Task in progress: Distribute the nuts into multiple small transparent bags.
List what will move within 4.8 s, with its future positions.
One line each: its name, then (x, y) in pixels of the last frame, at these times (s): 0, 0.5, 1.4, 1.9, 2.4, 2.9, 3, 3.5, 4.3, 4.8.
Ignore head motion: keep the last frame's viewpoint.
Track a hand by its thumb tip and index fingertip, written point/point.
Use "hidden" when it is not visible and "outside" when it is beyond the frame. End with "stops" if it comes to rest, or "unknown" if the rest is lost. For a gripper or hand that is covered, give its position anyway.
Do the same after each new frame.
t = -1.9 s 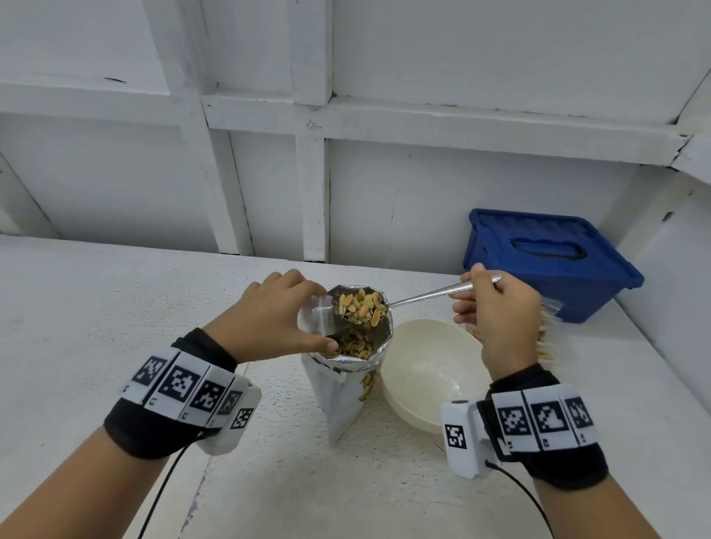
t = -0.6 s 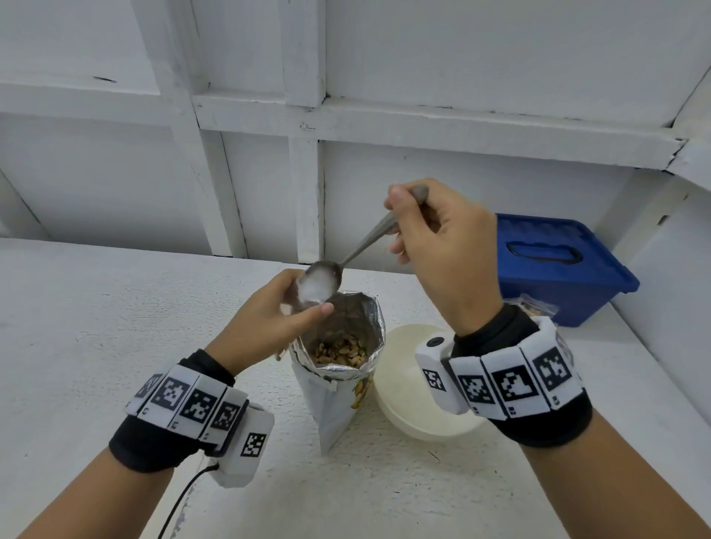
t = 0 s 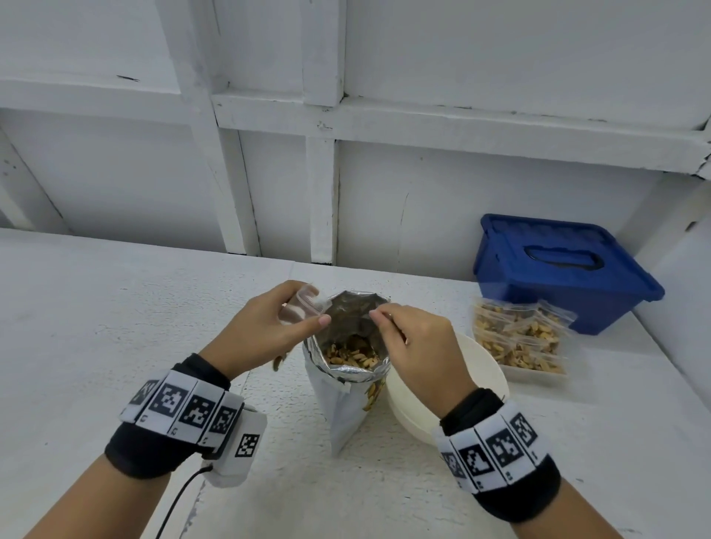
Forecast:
metal spoon: (375, 322) (393, 334) (420, 289) (389, 263) (393, 321) (394, 335) (398, 335) (431, 304) (399, 254) (390, 327)
small transparent zip bag: (297, 315) (299, 315) (329, 322) (322, 315) (304, 322) (308, 320) (308, 320) (318, 319) (319, 315) (299, 304)
left hand: (330, 315)/(323, 292) (330, 319)/(325, 291) (359, 344)/(347, 299) (356, 320)/(345, 293) (334, 323)/(328, 299) (338, 324)/(332, 301) (340, 324)/(334, 299) (343, 340)/(339, 302) (354, 321)/(340, 289) (332, 286)/(322, 266)
right hand: (377, 312)/(370, 316) (418, 295)/(407, 315) (476, 251)/(458, 268) (431, 209)/(417, 225) (385, 313)/(377, 314) (421, 299)/(406, 319) (432, 298)/(417, 317) (493, 266)/(473, 283) (451, 194)/(431, 219) (407, 286)/(409, 300)

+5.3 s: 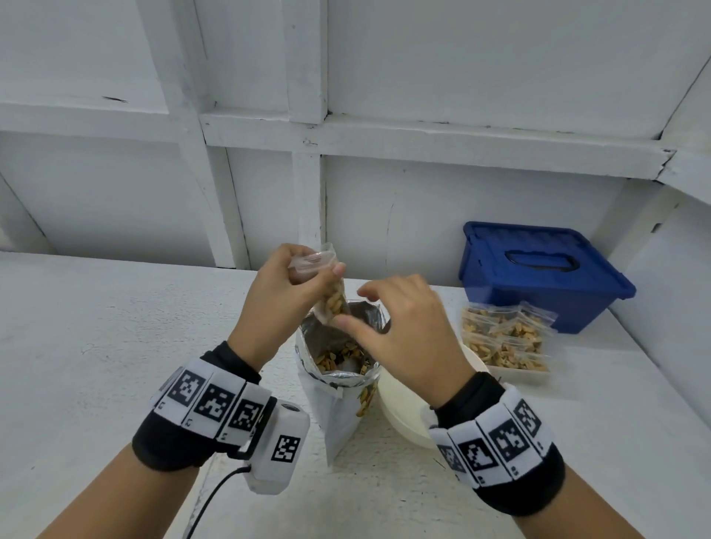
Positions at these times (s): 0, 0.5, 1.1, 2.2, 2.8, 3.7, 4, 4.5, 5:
small transparent zip bag: (322, 284) (349, 305) (532, 304) hidden hidden hidden hidden hidden hidden
small transparent zip bag: hidden hidden hidden hidden hidden (372, 291) (361, 297) (357, 313) (330, 329)
left hand: (347, 264)/(323, 253) (336, 271)/(346, 275) (273, 343)/(269, 334) (280, 376)/(268, 346) (281, 376)/(268, 345) (399, 330)/(376, 267) (391, 330)/(370, 273) (390, 342)/(373, 287) (354, 356)/(343, 311)
right hand: (333, 315)/(353, 298) (363, 277)/(360, 277) (559, 295)/(551, 300) (415, 388)/(417, 363) (427, 380)/(417, 374) (381, 294)/(393, 299) (374, 302)/(382, 302) (375, 307)/(358, 304) (361, 314)/(343, 301)

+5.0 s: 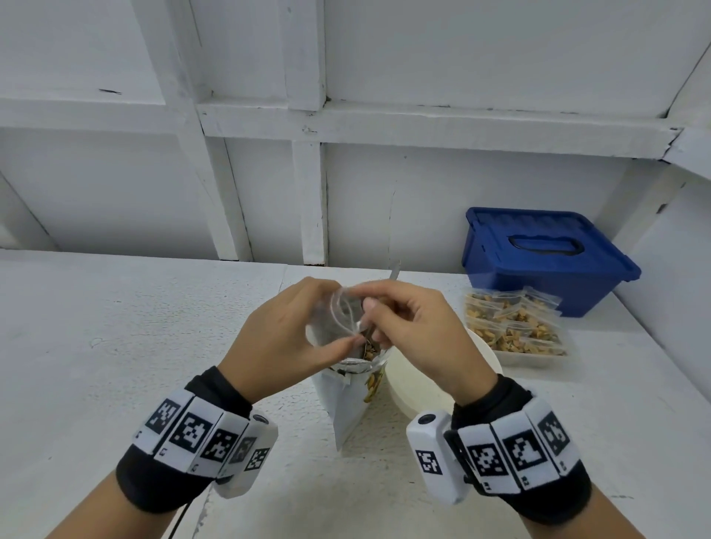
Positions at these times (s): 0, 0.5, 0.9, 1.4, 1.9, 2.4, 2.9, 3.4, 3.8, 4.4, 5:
metal spoon: (393, 276) (381, 295) (368, 314) (385, 323) (418, 295) (389, 278) (394, 279) (373, 311) (390, 321) (418, 281) (381, 257)
small transparent zip bag: (337, 316) (300, 318) (306, 320) (304, 318) (314, 320) (334, 311) (304, 312) (309, 319) (309, 318) (321, 313) (322, 305)
left hand: (361, 342)/(348, 298) (327, 331)/(319, 304) (333, 332)/(329, 306) (329, 336)/(325, 296) (334, 344)/(329, 296) (360, 331)/(349, 293) (333, 318)/(321, 287) (335, 323)/(329, 294) (334, 323)/(332, 283) (344, 334)/(337, 282) (353, 314)/(341, 283)
right hand: (367, 300)/(348, 288) (377, 284)/(377, 290) (360, 307)/(354, 306) (409, 284)/(398, 302) (458, 258)/(443, 275) (416, 236)/(404, 255) (413, 246)/(404, 252) (364, 305)/(357, 318) (418, 280)/(406, 298) (464, 243)/(448, 258) (410, 210)/(397, 226)

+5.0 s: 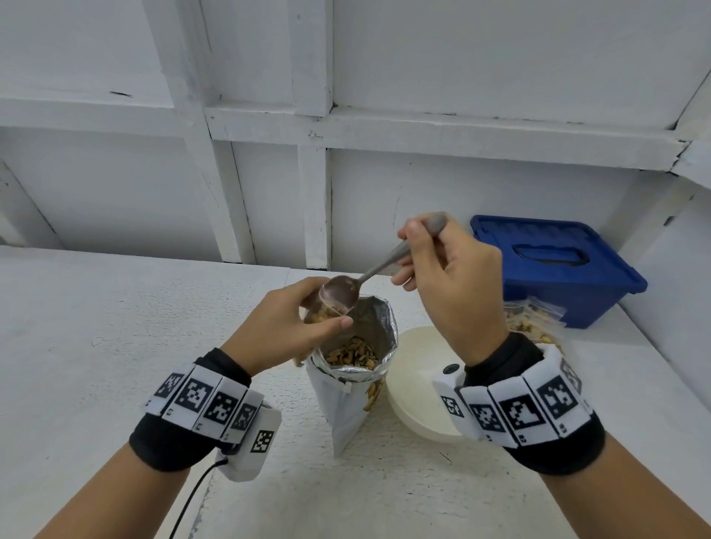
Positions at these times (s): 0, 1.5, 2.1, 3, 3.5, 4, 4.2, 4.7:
metal spoon: (383, 264) (410, 315) (402, 278) (391, 330) (390, 337) (389, 344) stops
small transparent zip bag: (323, 311) (308, 322) (338, 315) (317, 301) (361, 276) (375, 295) (437, 268) (545, 305)
left hand: (354, 321)/(343, 289) (342, 333)/(330, 304) (368, 332)/(355, 300) (336, 279)/(334, 264) (371, 274)/(359, 248) (355, 264)/(359, 264) (301, 273)/(306, 272) (273, 355)/(266, 335)
right hand: (413, 218)/(400, 234) (454, 274)/(440, 291) (442, 230)/(427, 250) (393, 307)/(399, 310) (355, 299)/(361, 271) (393, 263)/(385, 266) (476, 243)/(465, 242) (558, 303)/(553, 306)

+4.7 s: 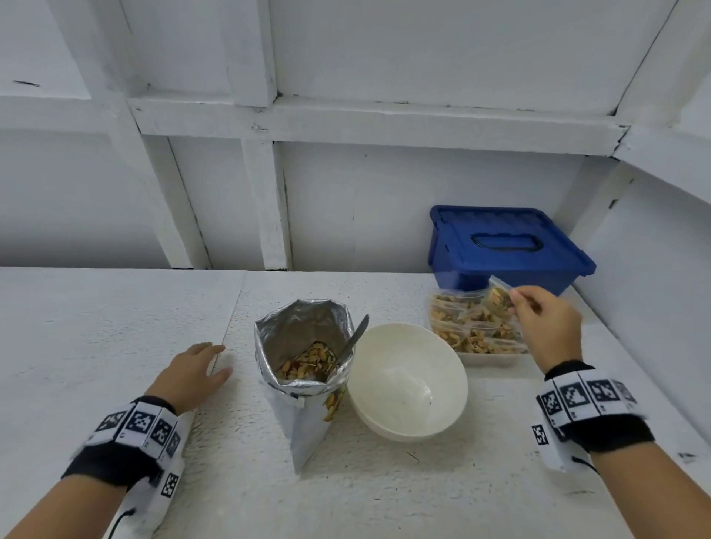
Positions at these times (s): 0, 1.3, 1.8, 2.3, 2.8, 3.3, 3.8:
small transparent zip bag: (500, 298) (476, 322) stops
small transparent zip bag: hidden hidden hidden (345, 276) (297, 303) (289, 318) (289, 340)
left hand: (229, 368)/(221, 346) (244, 382)/(226, 349) (241, 377)/(227, 354) (295, 279)/(283, 256) (329, 307)/(320, 264) (341, 337)/(323, 274) (340, 384)/(303, 296)
right hand: (515, 292)/(510, 295) (399, 383)/(398, 389) (400, 357)/(403, 369) (361, 313)/(354, 293) (326, 332)/(314, 312) (310, 317)/(298, 320) (318, 335)/(282, 329)

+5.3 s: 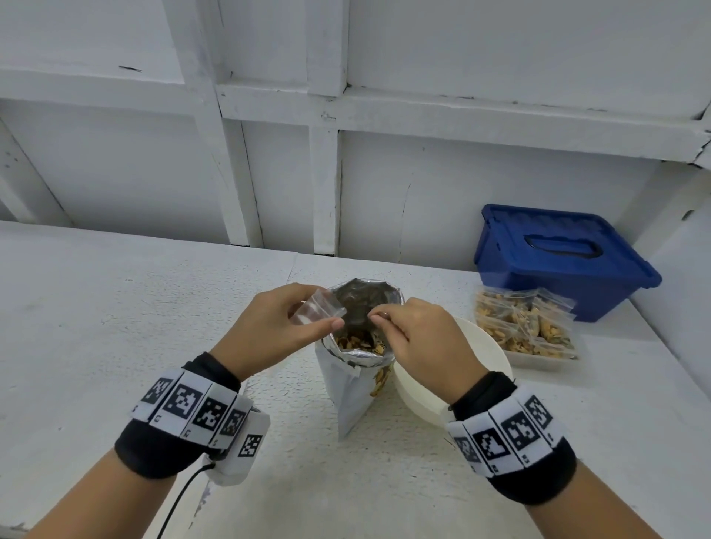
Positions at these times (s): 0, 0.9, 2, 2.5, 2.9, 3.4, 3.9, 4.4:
metal spoon: (375, 319) (416, 309) (389, 262) (395, 299) (378, 319) (402, 315) (432, 287) (410, 281)
small transparent zip bag: (317, 310) (318, 305) (347, 302) (315, 303) (319, 308) (318, 307) (324, 308) (341, 304)
left hand: (342, 320)/(339, 302) (344, 326)/(340, 286) (378, 331)/(362, 275) (342, 310)/(332, 276) (349, 313)/(337, 279) (350, 317)/(342, 276) (350, 326)/(344, 282) (372, 327)/(360, 281)
right hand: (373, 316)/(368, 318) (470, 276)/(452, 285) (418, 216)/(405, 230) (405, 279)/(395, 279) (378, 309)/(372, 316) (440, 276)/(425, 292) (486, 255)/(468, 264) (459, 244)/(441, 255)

